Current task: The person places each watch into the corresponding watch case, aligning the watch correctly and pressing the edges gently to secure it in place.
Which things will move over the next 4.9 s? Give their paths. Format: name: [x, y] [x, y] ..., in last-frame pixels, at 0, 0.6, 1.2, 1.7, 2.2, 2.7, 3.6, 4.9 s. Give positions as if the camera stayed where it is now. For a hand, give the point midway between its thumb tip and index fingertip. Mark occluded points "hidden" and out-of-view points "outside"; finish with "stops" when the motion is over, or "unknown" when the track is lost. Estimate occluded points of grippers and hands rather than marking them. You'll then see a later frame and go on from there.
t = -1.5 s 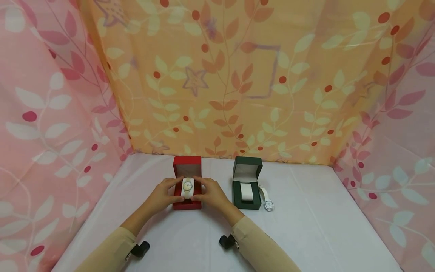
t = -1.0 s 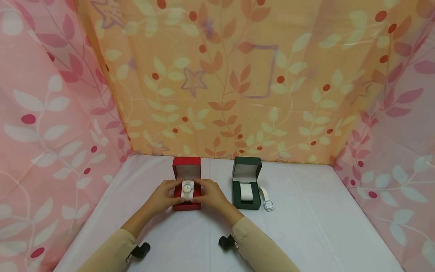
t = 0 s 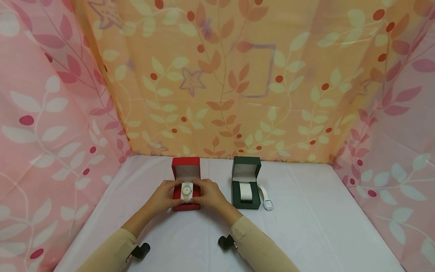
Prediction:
left hand: [182, 193] [183, 193] [183, 194] [183, 194] [182, 194] [180, 193] [170, 185] [167, 169]
right hand: [189, 192] [189, 193] [189, 193] [189, 194] [189, 193] [192, 191] [200, 184] [202, 167]

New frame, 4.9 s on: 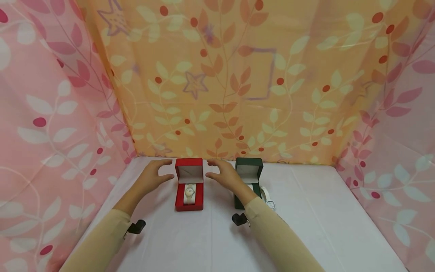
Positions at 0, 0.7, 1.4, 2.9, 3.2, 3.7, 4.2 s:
right hand: [205, 168] [202, 164] [200, 164] [199, 169] [199, 170] [199, 172] [199, 174]

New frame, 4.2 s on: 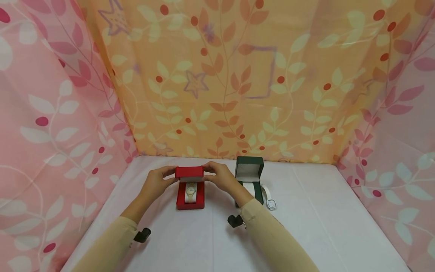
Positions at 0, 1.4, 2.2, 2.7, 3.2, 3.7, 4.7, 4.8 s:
left hand: [176, 174] [177, 178] [177, 180] [177, 182] [177, 184] [177, 188] stops
right hand: [200, 173] [199, 176] [200, 179] [200, 181] [199, 184] [198, 187] stops

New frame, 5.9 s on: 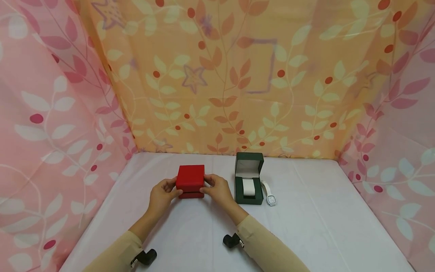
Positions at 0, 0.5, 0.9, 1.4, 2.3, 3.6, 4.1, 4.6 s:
left hand: [178, 187] [177, 187] [178, 187] [179, 185] [210, 191] [238, 190] [243, 184] [246, 183]
right hand: [200, 184] [200, 186] [200, 186] [205, 191] [224, 194] [258, 187] [270, 182] [275, 185]

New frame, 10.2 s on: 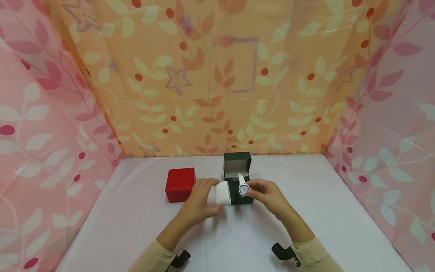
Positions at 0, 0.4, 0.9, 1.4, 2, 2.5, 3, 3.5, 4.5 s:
square silver watch with white strap: [244, 190] [241, 192] [237, 194] [236, 194] [234, 191] [231, 185] stops
right hand: [245, 191] [242, 192] [238, 195] [237, 195] [238, 194] [235, 197] stops

